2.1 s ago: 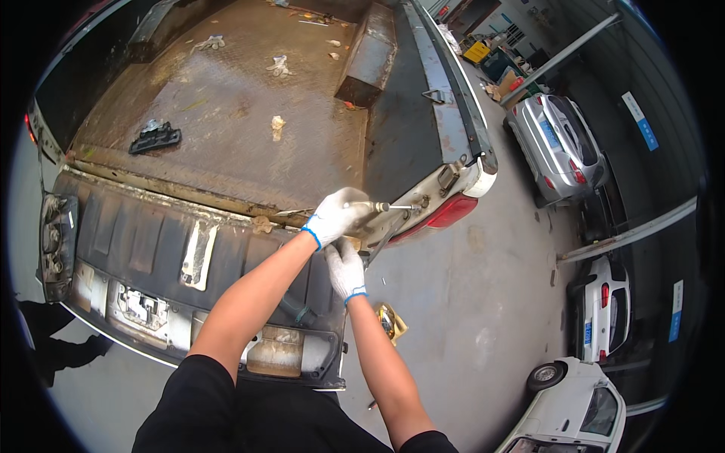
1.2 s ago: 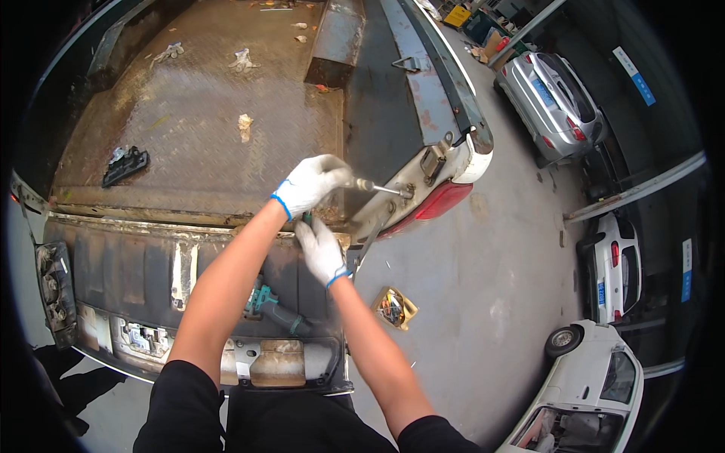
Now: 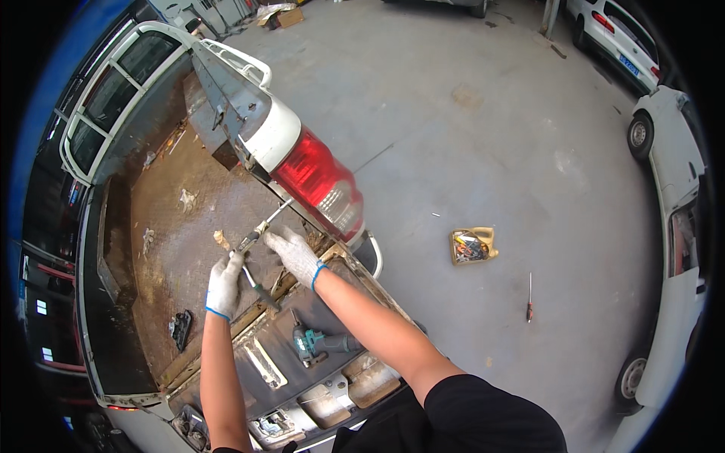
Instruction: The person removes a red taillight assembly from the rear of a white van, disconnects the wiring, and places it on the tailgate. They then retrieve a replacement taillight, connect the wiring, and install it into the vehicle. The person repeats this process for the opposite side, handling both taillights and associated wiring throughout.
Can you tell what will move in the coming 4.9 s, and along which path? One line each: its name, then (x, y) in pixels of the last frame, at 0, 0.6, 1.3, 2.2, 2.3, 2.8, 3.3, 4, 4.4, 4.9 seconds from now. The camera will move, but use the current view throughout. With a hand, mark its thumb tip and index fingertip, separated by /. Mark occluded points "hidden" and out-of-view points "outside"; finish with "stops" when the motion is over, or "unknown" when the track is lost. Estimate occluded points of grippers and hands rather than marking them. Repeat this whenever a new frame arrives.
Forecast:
ratchet wrench with extension bar: (249, 241) (248, 246) (247, 246) (250, 238) (249, 242) (259, 243) (266, 245) (255, 259) (338, 313) (345, 320)
left hand: (236, 251)/(245, 252) (238, 254)/(246, 258) (240, 247)/(246, 244) (238, 240)/(243, 242) (242, 236)/(248, 239) (256, 234)/(253, 229) (263, 241)/(260, 232) (262, 254)/(260, 250) (339, 315)/(335, 315) (313, 190)/(312, 184)
right hand: (266, 234)/(265, 230) (259, 233)/(251, 236) (254, 226)/(248, 233) (252, 221)/(255, 235) (260, 220)/(262, 235) (269, 213)/(274, 219) (274, 215)/(281, 220) (271, 235)/(279, 239) (336, 308)/(343, 309) (390, 292)/(397, 288)

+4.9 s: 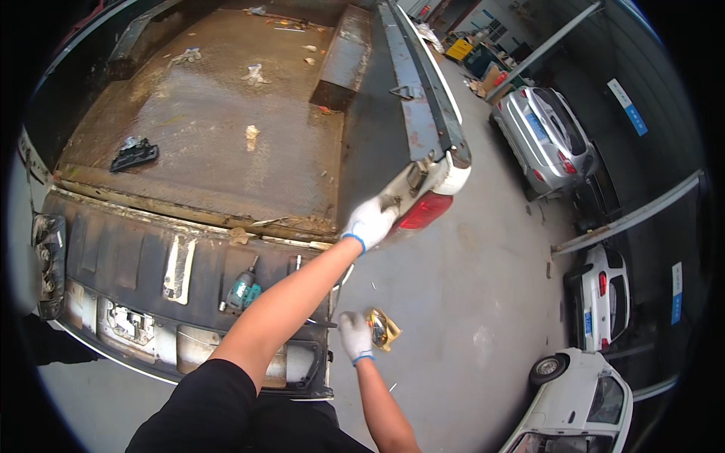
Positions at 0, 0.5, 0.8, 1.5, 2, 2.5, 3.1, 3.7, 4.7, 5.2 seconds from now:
red taillight assembly with black backing: (423, 214) (423, 214) (423, 214) (423, 214) (423, 214) (426, 202) (417, 218) (424, 224) (463, 231) (460, 244)
left hand: (395, 209)/(389, 201) (361, 187)/(360, 198) (291, 227)/(290, 239) (308, 198)/(297, 201) (341, 242)/(335, 235) (374, 256)/(357, 248) (368, 245)/(354, 237) (368, 263)/(364, 250) (404, 284)/(393, 284) (389, 294)/(393, 290)
right hand: (343, 315)/(345, 315) (403, 247)/(411, 234) (395, 231)/(404, 203) (418, 249)/(414, 245) (408, 208)/(398, 206) (399, 176)/(393, 176) (405, 168)/(393, 169) (415, 177)/(401, 176) (433, 194)/(427, 221) (426, 195)/(428, 216)

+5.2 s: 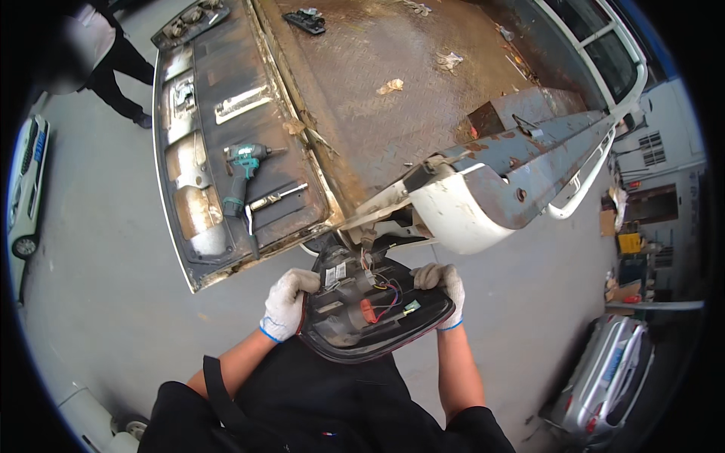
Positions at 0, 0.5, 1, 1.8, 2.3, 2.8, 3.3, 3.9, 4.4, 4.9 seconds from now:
red taillight assembly with black backing: (370, 310) (360, 307) (347, 298) (362, 295) (368, 303) (368, 307) (368, 304) (397, 321) (383, 333) (366, 335)
orange-red bulb socket with wires: (368, 310) (362, 317) (325, 306) (353, 306) (380, 302) (394, 295) (386, 300) (398, 341) (398, 345) (367, 346)
left hand: (307, 291)/(311, 290) (300, 288)/(305, 287) (276, 271)/(294, 273) (284, 260)/(301, 294) (322, 257)/(330, 288) (336, 255)/(346, 284) (317, 252)/(331, 285) (319, 277)/(333, 320) (326, 287)/(336, 327) (296, 283)/(312, 319)
right hand: (454, 266)/(431, 288) (371, 288)/(375, 274) (352, 280)/(364, 285) (368, 258)/(367, 247) (364, 265)/(371, 227) (361, 254)/(371, 229) (363, 248)/(369, 238) (386, 267)/(387, 260) (392, 226)/(385, 232) (398, 236)/(396, 230)

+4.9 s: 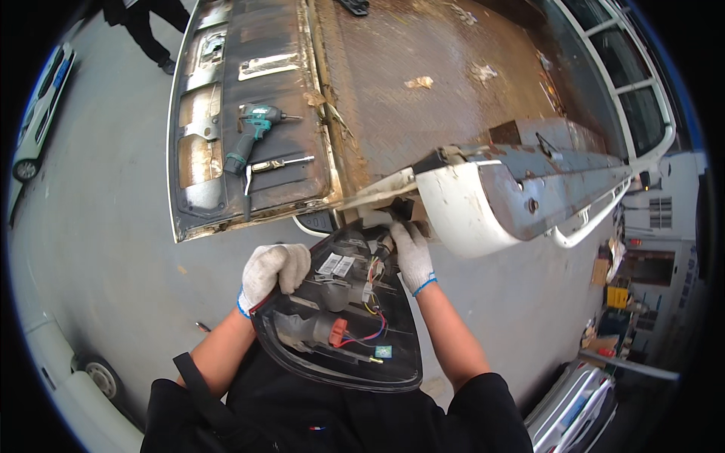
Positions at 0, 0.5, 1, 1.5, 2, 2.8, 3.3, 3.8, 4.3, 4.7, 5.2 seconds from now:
red taillight assembly with black backing: (341, 317) (339, 316) (342, 320) (346, 323) (350, 319) (361, 325) (364, 330) (372, 334) (373, 330) (369, 332) (371, 336)
orange-red bulb socket with wires: (339, 332) (336, 329) (363, 324) (373, 321) (424, 300) (381, 260) (388, 275) (392, 264) (395, 266) (408, 272) (405, 277)
left hand: (279, 249)/(288, 291) (275, 244)/(282, 287) (304, 238)/(304, 283) (325, 239)/(320, 279) (321, 233)/(317, 270) (365, 267)/(365, 253) (377, 272)/(367, 272) (379, 258)/(366, 263) (387, 238)/(374, 259) (393, 273)/(386, 266) (380, 280)/(367, 266)
right hand: (394, 229)/(393, 223) (365, 294)/(377, 284) (358, 347)/(376, 329) (365, 343)/(389, 321) (417, 324)/(410, 299) (370, 273)/(373, 275) (363, 289)/(362, 273) (365, 265)/(371, 257) (401, 253)/(365, 252) (431, 258)/(375, 252) (387, 291)/(382, 262)

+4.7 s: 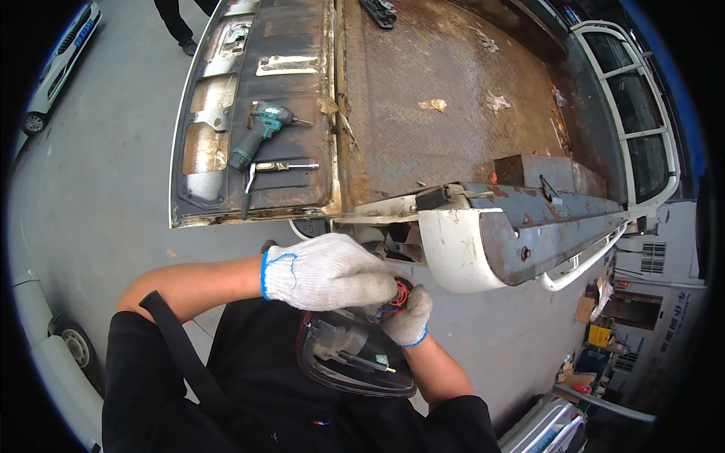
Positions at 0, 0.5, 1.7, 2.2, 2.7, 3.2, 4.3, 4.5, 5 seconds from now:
red taillight assembly with black backing: (352, 349) (354, 351) (310, 321) (312, 326) (314, 331) (309, 340) (289, 319) stops
orange-red bulb socket with wires: (398, 296) (394, 299) (294, 254) (319, 299) (345, 310) (348, 320) (314, 261) (293, 256) (294, 256)
left hand: (384, 297)/(377, 287) (369, 300)/(358, 284) (290, 277)/(290, 256) (304, 315)/(319, 289) (332, 332)/(349, 313) (335, 342)/(358, 321) (344, 247)/(345, 239) (345, 246)/(344, 240) (346, 239)/(350, 235)
right hand: (421, 285)/(368, 271) (374, 310)/(373, 281) (385, 265)/(378, 262) (353, 248)/(354, 244) (374, 245)/(366, 238) (348, 250)/(354, 241) (351, 279)/(357, 275) (351, 275)/(358, 270) (359, 273)/(364, 271)

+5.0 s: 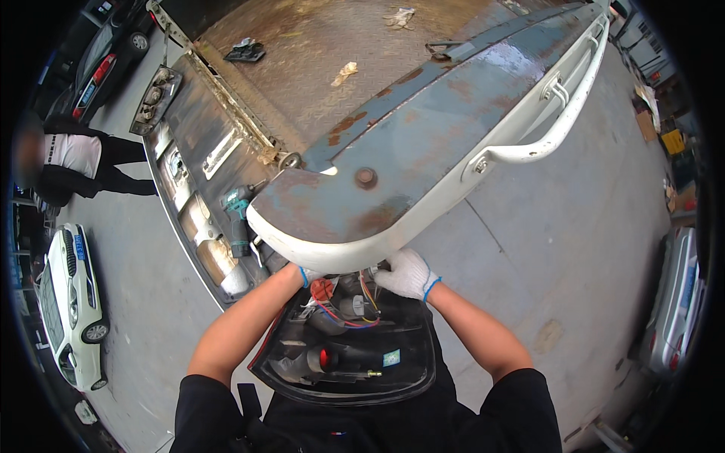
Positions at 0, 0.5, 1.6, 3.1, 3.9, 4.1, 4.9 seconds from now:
red taillight assembly with black backing: (346, 342) (354, 348) (356, 345) (383, 350) (378, 353) (378, 350) (395, 327)
orange-red bulb socket with wires: (322, 290) (330, 288) hidden (366, 296) (359, 298) (360, 297) (366, 285)
right hand: (376, 269)/(383, 262) (408, 272)/(406, 254) (374, 262)/(381, 245) (375, 267)/(378, 257) (373, 279)/(399, 286) (374, 283)/(399, 286) (393, 279)/(409, 262)

